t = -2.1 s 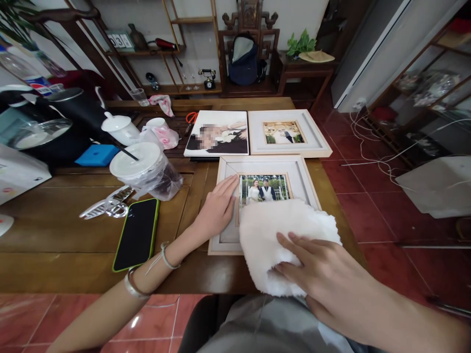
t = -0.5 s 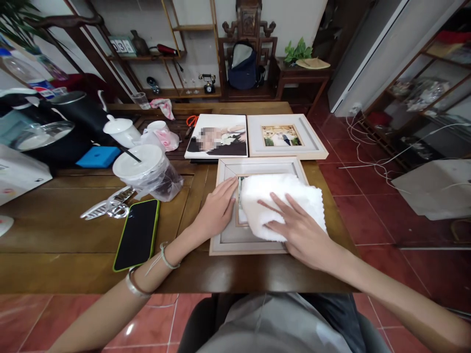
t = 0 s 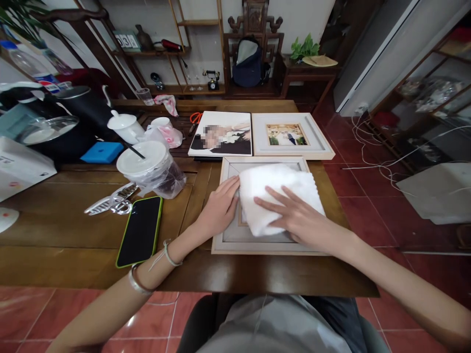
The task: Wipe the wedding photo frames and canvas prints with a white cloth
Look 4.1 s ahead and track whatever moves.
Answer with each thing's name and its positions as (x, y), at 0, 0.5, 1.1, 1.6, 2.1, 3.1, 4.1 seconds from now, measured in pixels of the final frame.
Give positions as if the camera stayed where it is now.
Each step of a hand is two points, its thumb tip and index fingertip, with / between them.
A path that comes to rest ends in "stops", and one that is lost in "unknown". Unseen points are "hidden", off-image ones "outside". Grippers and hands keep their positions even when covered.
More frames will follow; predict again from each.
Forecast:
white fluffy cloth: (278, 198) (313, 207) (271, 226) (309, 205) (257, 165) (289, 165) (355, 116)
left hand: (239, 196)/(245, 180) (238, 197)/(245, 179) (238, 193)/(244, 179) (240, 197)/(245, 179) (240, 197)/(246, 183) (240, 193)/(241, 171) (242, 199)/(245, 180)
right hand: (294, 221)/(266, 226) (351, 225)/(327, 245) (239, 253)/(240, 251) (336, 237)/(296, 221) (268, 178)/(244, 181) (296, 195)/(267, 188) (352, 174)/(333, 181)

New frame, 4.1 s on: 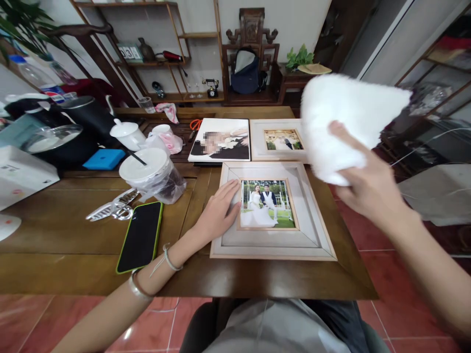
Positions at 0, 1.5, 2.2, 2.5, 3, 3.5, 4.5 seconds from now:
white fluffy cloth: (344, 123) (292, 180) (321, 209) (296, 233) (283, 178) (274, 169) (326, 173)
right hand: (345, 177)/(327, 184) (300, 204)/(278, 199) (358, 241)/(326, 242) (297, 261)/(291, 269) (301, 204)/(275, 199) (283, 192)/(256, 185) (332, 225)/(314, 229)

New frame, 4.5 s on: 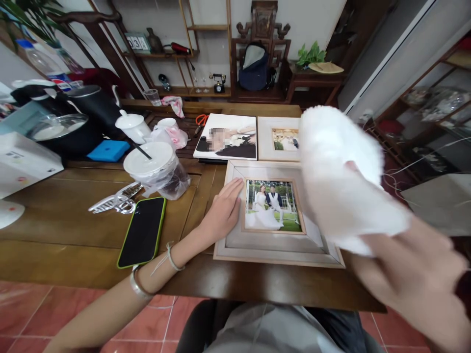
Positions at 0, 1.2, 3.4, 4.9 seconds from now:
white fluffy cloth: (344, 178) (326, 200) (384, 155) (258, 163)
right hand: (349, 235)/(328, 238) (359, 234)/(343, 239) (361, 186)/(359, 163) (263, 180)/(245, 184)

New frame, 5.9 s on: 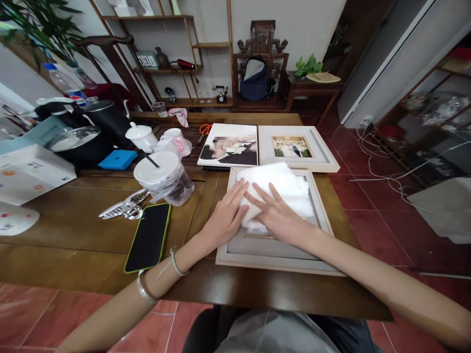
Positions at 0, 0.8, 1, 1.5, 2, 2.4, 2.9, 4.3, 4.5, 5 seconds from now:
white fluffy cloth: (276, 194) (332, 174) (314, 178) (315, 221) (335, 198) (308, 194) (300, 252) (366, 182) (337, 207) (328, 256)
right hand: (265, 220)/(255, 221) (366, 198)/(361, 208) (330, 201)/(319, 199) (289, 249)/(289, 249) (342, 224)/(338, 235) (302, 219)/(287, 217) (349, 275)/(318, 280) (388, 221)/(362, 228) (321, 240)/(318, 243) (322, 295)/(303, 286)

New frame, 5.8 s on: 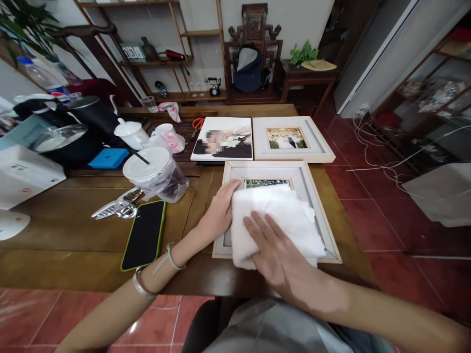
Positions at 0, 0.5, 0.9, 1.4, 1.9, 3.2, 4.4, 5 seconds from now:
white fluffy cloth: (274, 224) (331, 224) (296, 194) (257, 161) (317, 176) (296, 236) (299, 185) (276, 235)
right hand: (253, 252)/(247, 240) (346, 252)/(327, 263) unknown

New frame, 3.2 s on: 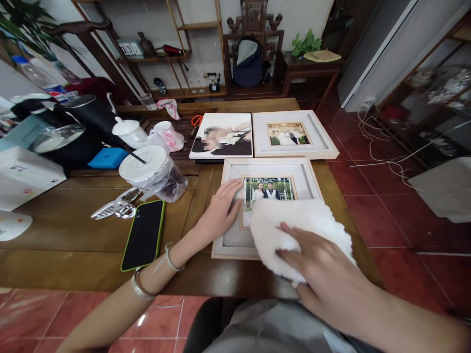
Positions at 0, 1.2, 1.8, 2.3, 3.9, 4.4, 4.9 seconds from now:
white fluffy cloth: (298, 235) (301, 183) (278, 234) hidden (338, 251) stops
framed wedding photo of couple on green lawn: (271, 204) (271, 204) (271, 204) (271, 204) (293, 112) (296, 122) (294, 128)
left hand: (240, 199)/(246, 183) (238, 196)/(244, 181) (241, 199)/(242, 176) (236, 197)/(231, 177) (235, 96)/(242, 103) (266, 120)/(259, 121) (265, 126)/(258, 123)
right hand: (301, 280)/(277, 266) (290, 205)/(270, 187) (275, 282)/(260, 278) unknown

